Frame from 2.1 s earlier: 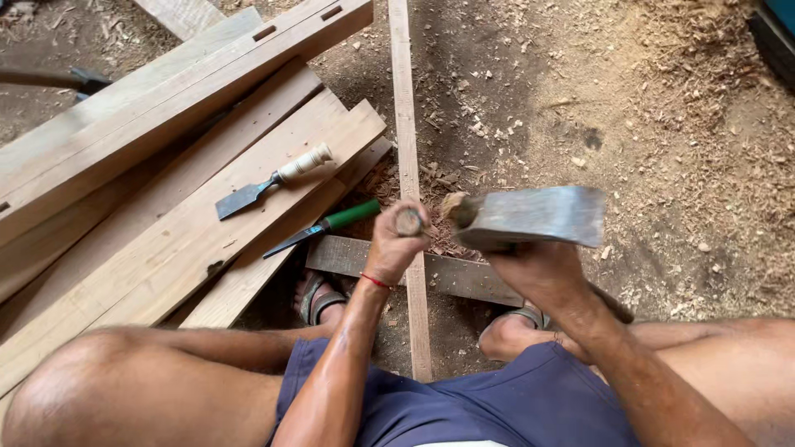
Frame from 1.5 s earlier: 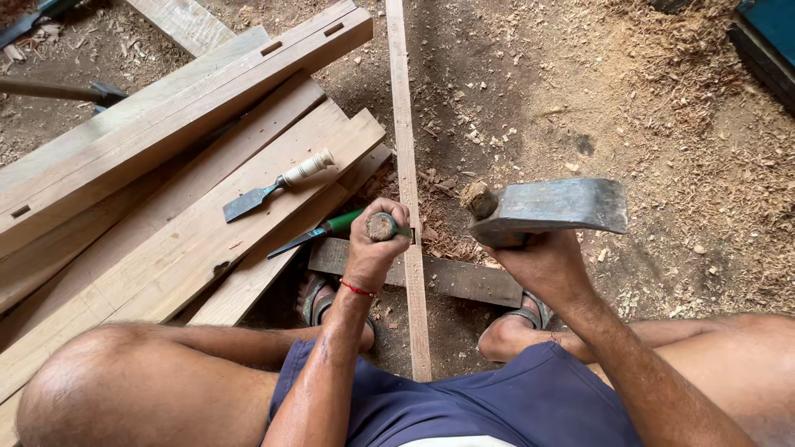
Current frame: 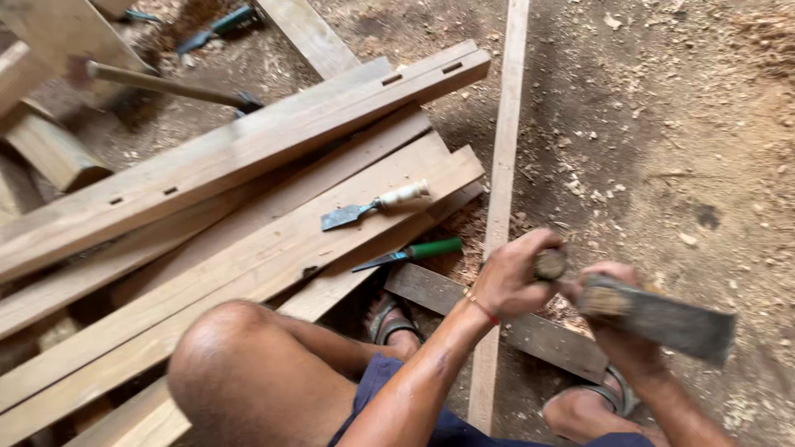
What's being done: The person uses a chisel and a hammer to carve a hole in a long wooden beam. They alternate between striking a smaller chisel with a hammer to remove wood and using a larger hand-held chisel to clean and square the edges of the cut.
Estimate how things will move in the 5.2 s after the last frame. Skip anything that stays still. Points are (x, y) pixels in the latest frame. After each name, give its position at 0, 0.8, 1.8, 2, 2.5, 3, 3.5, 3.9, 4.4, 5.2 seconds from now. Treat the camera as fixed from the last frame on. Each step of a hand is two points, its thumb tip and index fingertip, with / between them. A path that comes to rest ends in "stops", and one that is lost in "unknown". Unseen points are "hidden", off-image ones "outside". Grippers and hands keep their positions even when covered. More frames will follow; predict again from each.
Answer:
adze-style hammer with dark wooden handle: (634, 310) (633, 275) (617, 272) (614, 266) (607, 268) (605, 271) (604, 279) (617, 294) (640, 310) (592, 308)
green-handled chisel with dark flat blade: (544, 267) (344, 212) (332, 206) stops
green-handled chisel with narrow blue blade: (410, 253) (410, 253) (442, 220) (461, 198) (454, 201) (462, 193) (469, 227) (475, 244) (507, 281) (514, 277)
left hand: (548, 275)/(557, 253) (353, 212)/(367, 189) (435, 236)/(436, 217) (464, 225)/(462, 204) (493, 239)/(479, 223) (486, 242)/(484, 213) (485, 260)/(486, 233) (477, 264)/(480, 245) (501, 290)/(512, 280) (518, 300)/(538, 271)
right hand: (562, 292)/(580, 274) (583, 265)/(590, 257) (568, 259)/(580, 251) (565, 254)/(576, 245) (558, 256)/(565, 248) (555, 253)/(557, 250) (550, 262)/(553, 260) (552, 273)/(557, 265) (572, 300)/(590, 274) (553, 306)/(561, 287)

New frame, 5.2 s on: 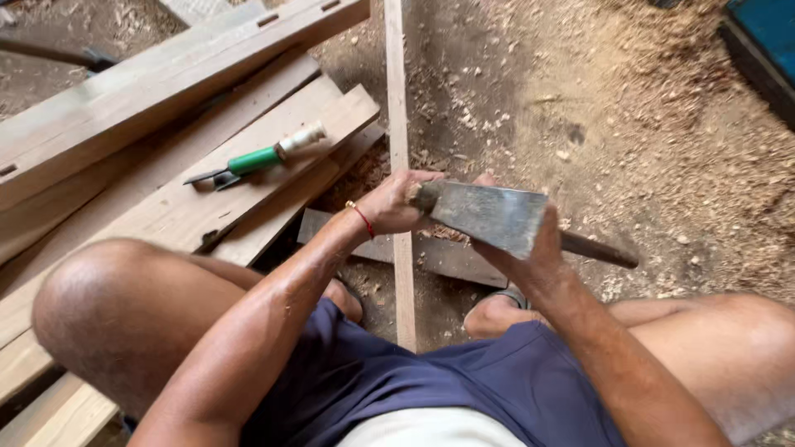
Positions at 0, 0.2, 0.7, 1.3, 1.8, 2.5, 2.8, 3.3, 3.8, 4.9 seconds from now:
adze-style hammer with dark wooden handle: (497, 220) (484, 221) (497, 216) (546, 180) (538, 207) (467, 214) (459, 220) (598, 213) (565, 191) (495, 228)
green-handled chisel with narrow blue blade: (420, 196) (408, 206) (411, 182) (371, 193) (392, 208) (391, 211) (384, 193) (368, 149) (342, 172) (403, 213)
left hand: (436, 230)/(450, 200) (437, 226)/(444, 210) (428, 208)/(435, 181) (393, 210)/(380, 186) (416, 225)/(411, 204) (431, 220)/(424, 199) (427, 216)/(424, 199) (392, 177)/(374, 129) (381, 169)/(363, 168) (430, 236)/(427, 211)
right hand: (465, 226)/(469, 206) (468, 211)/(471, 197) (468, 210)/(479, 205) (486, 200)/(493, 182) (463, 217)/(473, 191) (455, 212)/(455, 201) (460, 210)/(468, 225) (500, 201)/(518, 189) (483, 201)/(498, 190) (430, 244)/(449, 199)

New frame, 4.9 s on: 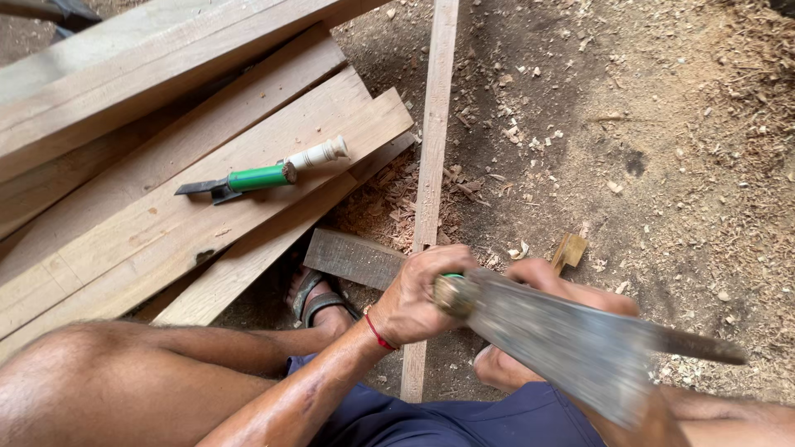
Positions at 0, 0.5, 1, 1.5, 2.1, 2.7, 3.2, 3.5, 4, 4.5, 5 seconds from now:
adze-style hammer with dark wooden handle: (565, 338) (515, 309) (642, 315) (626, 296) (622, 298) (578, 305) (594, 267) (596, 264) (615, 247) (603, 251) (651, 257)
green-handled chisel with dark flat blade: (238, 181) (238, 181) (238, 181) (238, 181) (238, 181) (238, 181) (238, 181) (238, 181) (248, 209) (302, 168) (441, 314)
green-handled chisel with narrow blue blade: (447, 281) (431, 292) hidden (390, 208) (421, 260) (460, 334) (419, 358) (318, 273) (305, 241) stops
left hand: (476, 314)/(478, 286) (472, 295)/(456, 283) (462, 231)/(439, 222) (456, 249)/(434, 247) (463, 259)/(441, 253) (464, 298)/(476, 279) (474, 257)/(475, 246) (372, 220)/(379, 210) (307, 202)/(318, 175) (316, 147)/(304, 137) (443, 250)/(436, 224)
right hand: (479, 337)/(509, 284) (481, 297)/(498, 285) (531, 299)/(553, 284) (530, 299)/(545, 276) (526, 302)/(543, 291) (514, 298)/(523, 271) (542, 252)/(549, 244) (548, 251)/(546, 246) (570, 231)/(567, 227) (556, 234)/(555, 230) (574, 233)/(577, 227)

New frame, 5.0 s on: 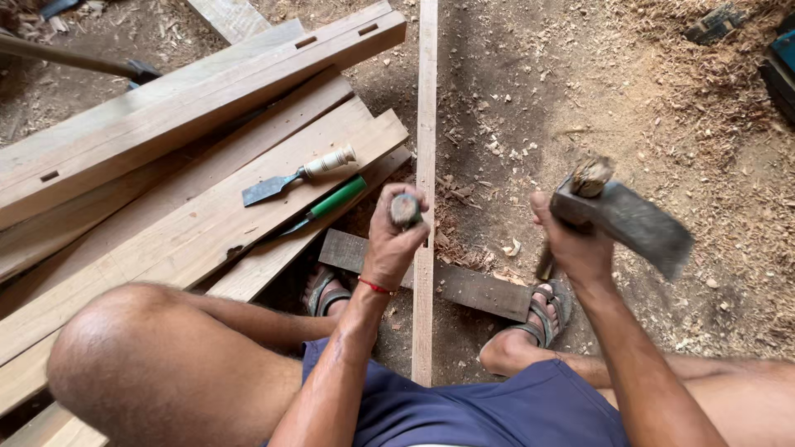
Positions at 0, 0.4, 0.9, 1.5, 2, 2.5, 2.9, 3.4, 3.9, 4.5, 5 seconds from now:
adze-style hammer with dark wooden handle: (602, 217) (634, 249) (542, 241) (488, 258) (475, 238) (503, 236) (519, 236) (511, 240) (483, 243) (464, 243) (485, 249)
green-handled chisel with dark flat blade: (405, 215) (414, 231) (432, 236) (415, 237) (405, 223) (395, 209) (389, 209) (400, 208) hidden hidden hidden
left hand: (426, 224)/(417, 201) (424, 245)/(425, 230) (439, 250)/(444, 233) (448, 234)/(445, 229) (450, 233)/(446, 218) (419, 216)/(413, 200) (418, 226)/(416, 209) (431, 234)/(431, 213) (445, 228)/(440, 216) (446, 233)/(438, 219) (436, 229)/(432, 217)
right hand: (536, 204)/(541, 201) (542, 230)/(555, 233) (485, 251)/(496, 226) (464, 240)/(468, 229) (464, 242)/(470, 238) (485, 247)/(491, 234) (486, 248)/(491, 238) (473, 251)/(476, 235) (468, 245)/(469, 226) (453, 230)/(454, 220) (454, 237)/(462, 222)

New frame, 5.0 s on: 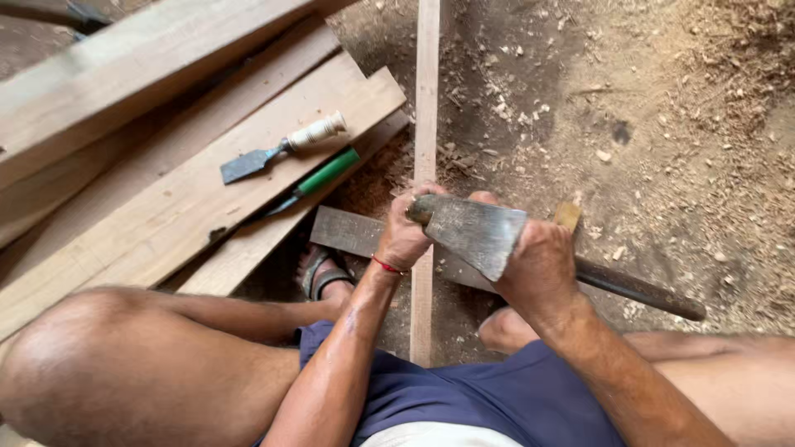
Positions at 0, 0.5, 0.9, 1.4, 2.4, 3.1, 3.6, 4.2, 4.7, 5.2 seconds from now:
adze-style hammer with dark wooden handle: (503, 245) (483, 241) (511, 223) (541, 238) (620, 243) (700, 236) (539, 336) (536, 325) (534, 328) (524, 337)
green-handled chisel with dark flat blade: hidden hidden (417, 200) (425, 210) (418, 247) (411, 254) (397, 250) (404, 250) (424, 259) (406, 255)
left hand: (448, 220)/(443, 207) (454, 220)/(448, 209) (432, 218)/(435, 201) (441, 231)/(444, 207) (442, 248)/(438, 244) (438, 260)/(432, 258) (414, 255)/(415, 260) (434, 257)/(416, 250) (450, 266)/(442, 262) (416, 256)/(431, 267)
right hand: (470, 231)/(478, 215) (468, 236)/(479, 232) (490, 235)/(490, 227) (494, 246)/(500, 224) (598, 238)/(605, 195) (578, 325)/(565, 301) (559, 324)/(550, 297) (555, 318)/(547, 291) (546, 318)/(531, 289) (541, 328)/(526, 299)

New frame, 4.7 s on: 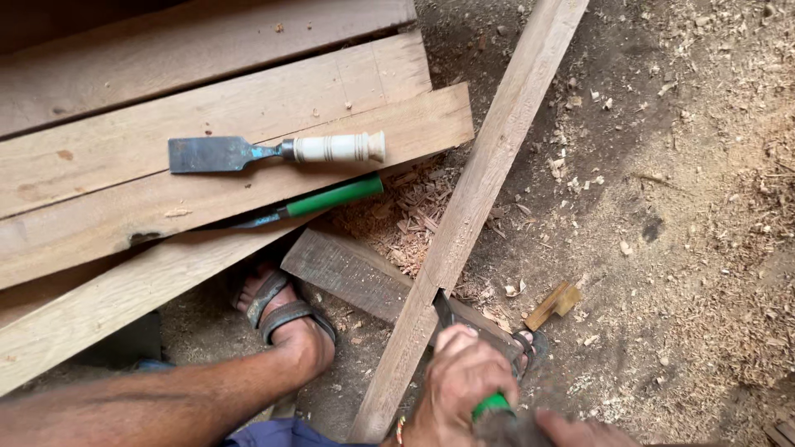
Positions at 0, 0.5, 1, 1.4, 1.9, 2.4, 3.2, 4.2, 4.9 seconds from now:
adze-style hammer with dark wooden handle: (522, 432) (508, 438) (489, 426) (503, 438) (492, 427) (506, 429) (493, 422) outside outside
green-handled chisel with dark flat blade: (475, 372) (457, 364) (444, 354) (454, 359) (456, 359) (462, 347) (459, 359) (501, 326) (492, 319)
left hand: (517, 409)/(503, 393) (488, 394)/(487, 395) (489, 400)/(471, 383) (485, 384)/(476, 375) (490, 387)/(479, 375) (502, 390)/(484, 379) (494, 404)/(492, 385) (516, 342)/(518, 333) (503, 345)/(513, 335)
right hand: (539, 429)/(528, 384) (530, 436)/(519, 393) (531, 439)/(520, 400) (533, 435)/(525, 403) (530, 439)/(522, 396) (533, 431)/(527, 385) (531, 432)/(520, 381) (707, 419)/(747, 399) (661, 446)/(699, 410)

